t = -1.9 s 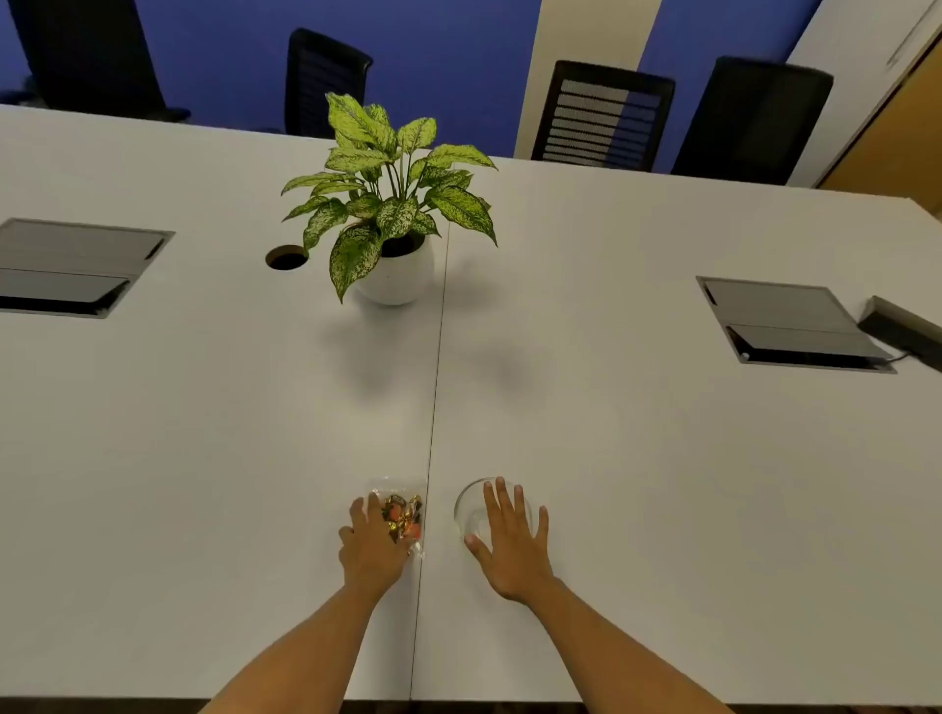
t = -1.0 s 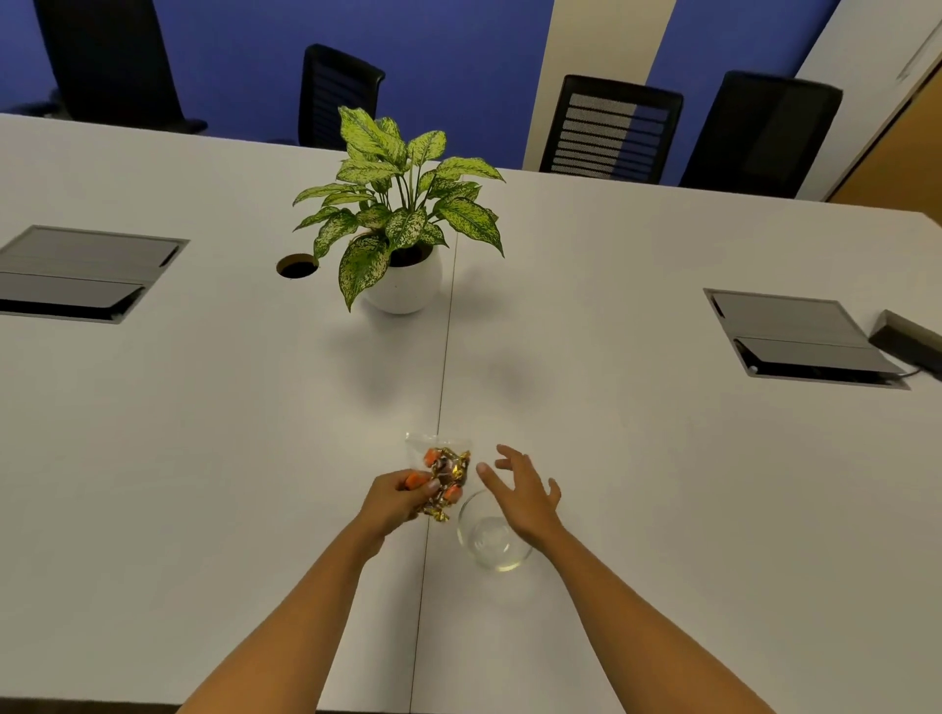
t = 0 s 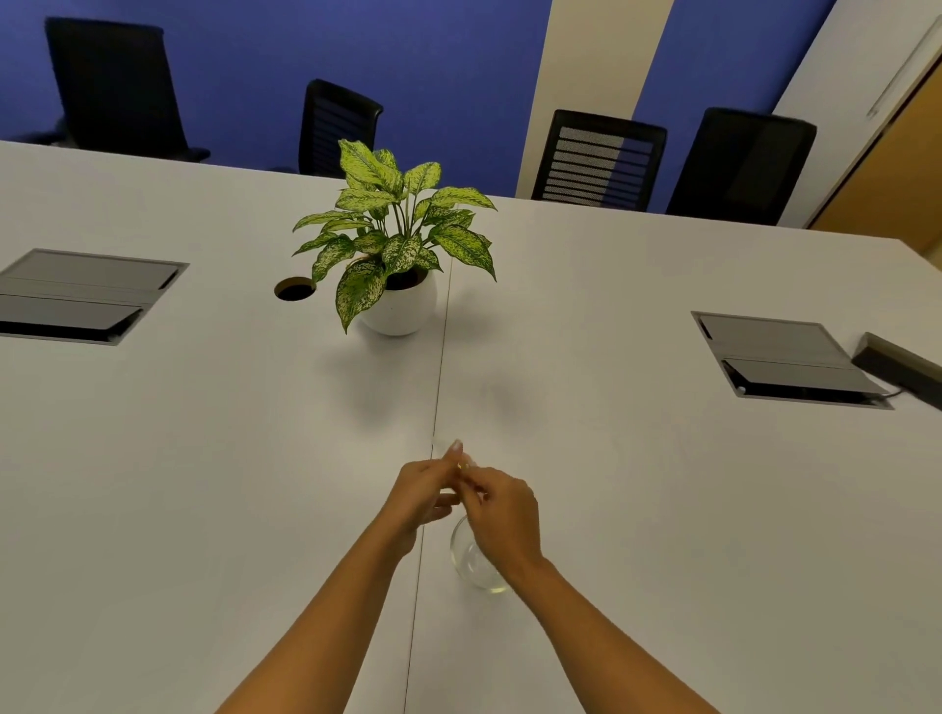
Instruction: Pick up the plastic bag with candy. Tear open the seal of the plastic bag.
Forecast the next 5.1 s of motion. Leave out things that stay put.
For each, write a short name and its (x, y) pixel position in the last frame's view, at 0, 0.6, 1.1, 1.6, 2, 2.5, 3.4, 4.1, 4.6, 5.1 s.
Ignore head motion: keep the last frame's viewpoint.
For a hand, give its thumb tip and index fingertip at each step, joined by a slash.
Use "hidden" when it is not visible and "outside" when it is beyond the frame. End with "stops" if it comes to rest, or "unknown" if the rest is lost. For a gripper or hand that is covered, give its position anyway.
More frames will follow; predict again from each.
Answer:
clear plastic bag: (450, 468) (456, 477) (465, 484) (481, 483) (480, 484) (478, 477) (470, 483) (469, 483) (468, 492) (468, 481)
left hand: (460, 444)/(470, 464) (450, 456)/(451, 459) (459, 473)/(460, 474) (484, 481)/(482, 479) (476, 466)/(476, 471) (480, 465)/(482, 466) (460, 472)/(462, 471) stops
right hand: (460, 474)/(450, 466) (475, 471)/(466, 458) (464, 470)/(461, 478) (486, 481)/(476, 483) (486, 471)/(477, 473) (479, 461)/(474, 467) (474, 471)/(473, 476) (481, 472)/(476, 475) (471, 481)/(470, 482) (480, 476)/(475, 483)

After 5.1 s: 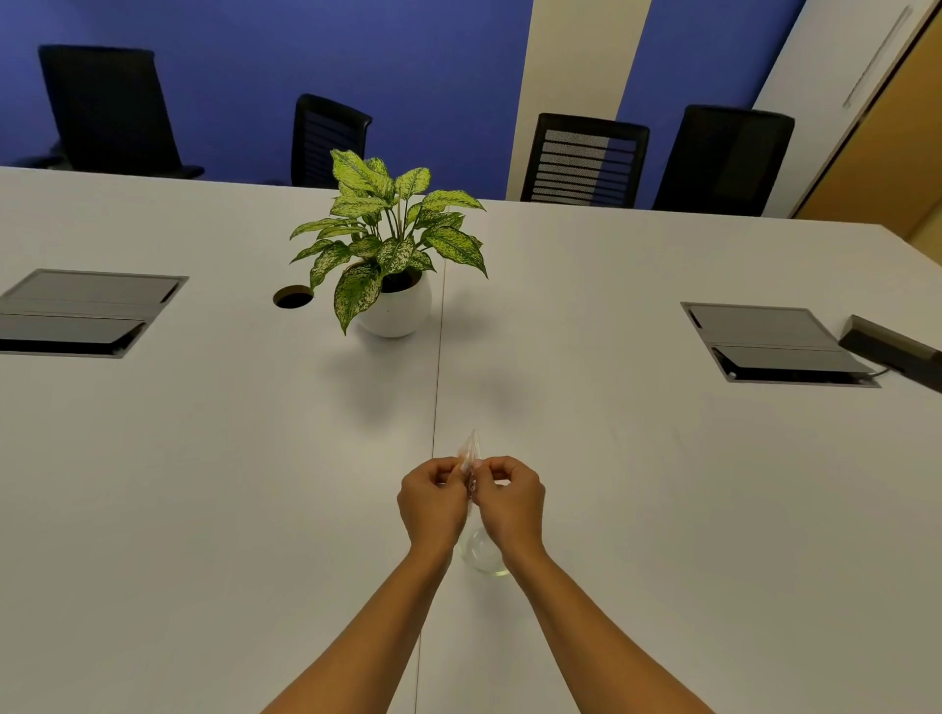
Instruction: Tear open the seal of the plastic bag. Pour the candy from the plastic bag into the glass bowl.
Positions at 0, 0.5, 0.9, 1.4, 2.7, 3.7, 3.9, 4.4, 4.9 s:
clear plastic bag: (468, 465) (468, 463) (471, 472) (483, 476) (469, 500) (474, 509) (474, 506) (481, 504) (483, 499)
gold and orange wrapped candies: hidden hidden (472, 466) (483, 477) (458, 506) (476, 526) (491, 542) stops
left hand: (461, 461)/(461, 459) (458, 460)/(470, 461) (453, 454)/(453, 454) (452, 463)/(450, 464) (453, 472)/(459, 469) (459, 489)/(459, 479) (463, 485)/(461, 476) (469, 473)/(464, 470) (470, 466)/(469, 468)
right hand: (479, 460)/(474, 467) (486, 457)/(481, 462) (493, 450)/(493, 455) (514, 448)/(512, 453) (520, 458)/(509, 475) (504, 506)/(500, 507) stops

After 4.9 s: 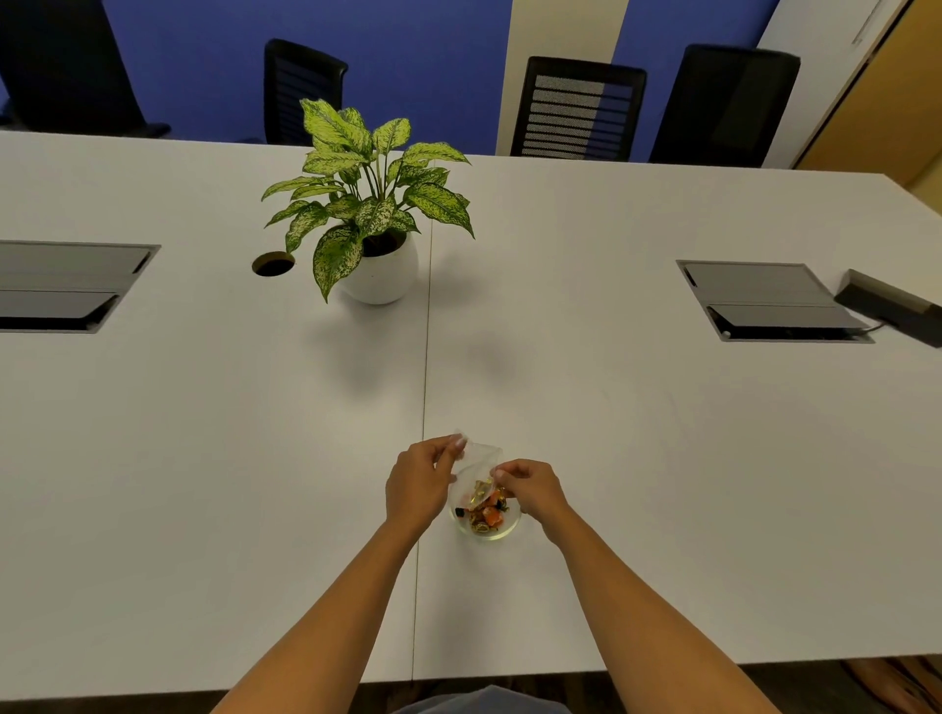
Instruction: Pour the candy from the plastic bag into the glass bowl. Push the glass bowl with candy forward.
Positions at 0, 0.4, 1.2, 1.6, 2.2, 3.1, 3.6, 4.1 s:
clear plastic bag: (474, 467) (474, 460) (400, 500) (395, 516) (395, 516) (395, 516) hidden hidden
small glass bowl: (484, 505) (484, 505) (484, 505) (482, 501) (482, 501) (493, 454) (508, 303) (499, 276)
gold and orange wrapped candies: (484, 509) (484, 509) (484, 509) (482, 504) (483, 502) (490, 458) (507, 310) (499, 282)
left hand: (459, 435)/(459, 437) (442, 440)/(446, 444) (387, 504)/(382, 514) (383, 528)/(362, 529) (470, 539)/(453, 473) (479, 487)/(465, 435) (498, 332)/(483, 294) (491, 303)/(479, 274)
right hand: (497, 472)/(492, 474) (508, 465)/(498, 469) (495, 495)/(497, 477) (490, 532)/(502, 488) (487, 550)/(506, 467) (503, 501)/(520, 427) (516, 341)/(537, 290) (508, 303)/(522, 261)

